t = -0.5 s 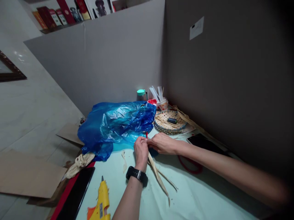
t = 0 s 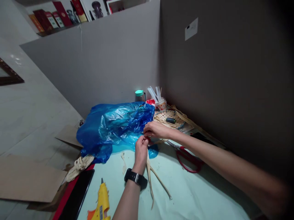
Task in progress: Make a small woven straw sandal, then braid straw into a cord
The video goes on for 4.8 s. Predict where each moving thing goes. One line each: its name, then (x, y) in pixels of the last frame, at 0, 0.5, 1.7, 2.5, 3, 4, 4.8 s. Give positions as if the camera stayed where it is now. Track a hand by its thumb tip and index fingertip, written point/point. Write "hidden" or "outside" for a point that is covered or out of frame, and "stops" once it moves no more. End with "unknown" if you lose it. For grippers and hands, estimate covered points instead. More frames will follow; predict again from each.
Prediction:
left hand: (149, 139)/(149, 141) (145, 138)/(141, 140) (147, 137)/(150, 137) (147, 136)/(147, 141) (150, 137)/(148, 141) (153, 145)/(151, 147) (154, 147)/(151, 149)
right hand: (145, 135)/(146, 137) (138, 138)/(140, 138) (151, 143)/(148, 141) (150, 142)/(146, 138) (154, 139)/(151, 138) (153, 143)/(156, 151) (154, 145)/(157, 153)

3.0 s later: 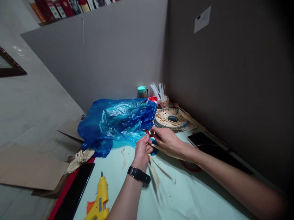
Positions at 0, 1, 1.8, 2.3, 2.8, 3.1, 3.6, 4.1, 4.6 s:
bunch of straw strips tied with red string: (151, 160) (152, 154) (149, 156) (148, 155) (148, 156) (150, 163) (151, 144) (151, 148) (155, 155)
left hand: (151, 134)/(149, 138) (154, 142)/(152, 144) (154, 143)/(152, 146) (152, 143)/(153, 146) (153, 143)/(154, 147) (152, 148)/(152, 153) (152, 151)/(155, 147) (148, 140)/(150, 146) (153, 141)/(153, 149)
right hand: (155, 136)/(152, 135) (154, 140)/(156, 147) (155, 142)/(157, 150) (152, 150)/(152, 154) (152, 142)/(151, 147) (150, 141)/(155, 148) (152, 144)/(154, 150) (150, 143)/(151, 153) (153, 145)/(157, 152)

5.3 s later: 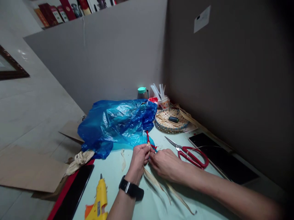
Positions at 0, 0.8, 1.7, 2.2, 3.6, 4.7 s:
bunch of straw strips tied with red string: (148, 165) (147, 160) (150, 160) (153, 146) (153, 158) (149, 162)
left hand: (153, 145)/(152, 151) (152, 147)/(151, 146) (149, 148)/(151, 151) (155, 158)/(159, 148) (153, 147)/(151, 148) (154, 150)/(151, 150)
right hand: (151, 159)/(153, 160) (153, 148)/(148, 151) (152, 145)/(155, 153) (154, 147)/(158, 153) (155, 148)/(155, 149) (152, 151)/(157, 153)

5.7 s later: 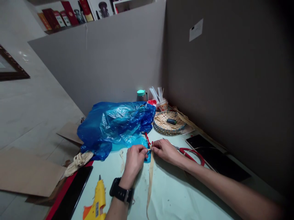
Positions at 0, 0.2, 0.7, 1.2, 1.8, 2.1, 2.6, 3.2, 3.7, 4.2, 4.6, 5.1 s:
bunch of straw strips tied with red string: (152, 159) (152, 149) (157, 156) (155, 156) (147, 167) (147, 168) (147, 163) (151, 165) (154, 154) (157, 156) (156, 162) (151, 156)
left hand: (147, 150)/(150, 156) (154, 157)/(158, 154) (155, 151)/(154, 155) (153, 148)/(153, 155) (151, 150)/(151, 156) (153, 152)/(152, 155) (154, 152)/(152, 154) (147, 152)/(150, 158) (169, 166)/(170, 169) (159, 149)/(154, 153) (155, 153)/(152, 160) (155, 154)/(154, 158)
right hand: (153, 149)/(156, 155) (153, 149)/(158, 154) (153, 150)/(154, 155) (153, 150)/(153, 156) (156, 156)/(154, 157) (152, 159)/(153, 160) (151, 148)/(150, 149) (153, 152)/(153, 158) (153, 152)/(155, 158) (154, 150)/(154, 156) (161, 154)/(160, 158) (154, 168)/(153, 168)

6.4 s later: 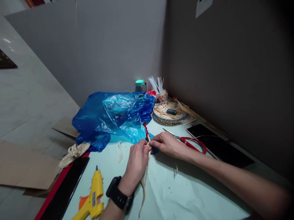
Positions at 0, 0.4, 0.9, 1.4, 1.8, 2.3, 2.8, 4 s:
bunch of straw strips tied with red string: (149, 153) (152, 143) (152, 148) (152, 145) (150, 144) (150, 155) (152, 155) (153, 151)
left hand: (150, 146)/(151, 150) (153, 152)/(157, 154) (152, 143)/(155, 149) (157, 144)/(154, 146) (155, 145)/(154, 150) (156, 145)/(153, 149) (155, 147)/(152, 147) (157, 143)/(157, 146)
right hand: (151, 143)/(154, 151) (154, 143)/(159, 151) (152, 144)/(157, 150) (156, 145)/(158, 153) (157, 158)/(156, 158) (152, 142)/(156, 150) (153, 144)/(156, 152) (154, 144)/(156, 152)

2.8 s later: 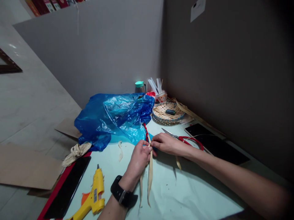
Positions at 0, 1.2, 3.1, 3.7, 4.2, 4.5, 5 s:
bunch of straw strips tied with red string: (151, 154) (151, 149) (155, 152) (152, 143) (155, 148) (155, 151) (151, 147)
right hand: (151, 144)/(155, 151) (153, 144)/(154, 151) (154, 143)/(158, 152) (153, 146)/(159, 153) (154, 147)/(154, 155) (158, 148)/(162, 155) (161, 161)/(156, 159)

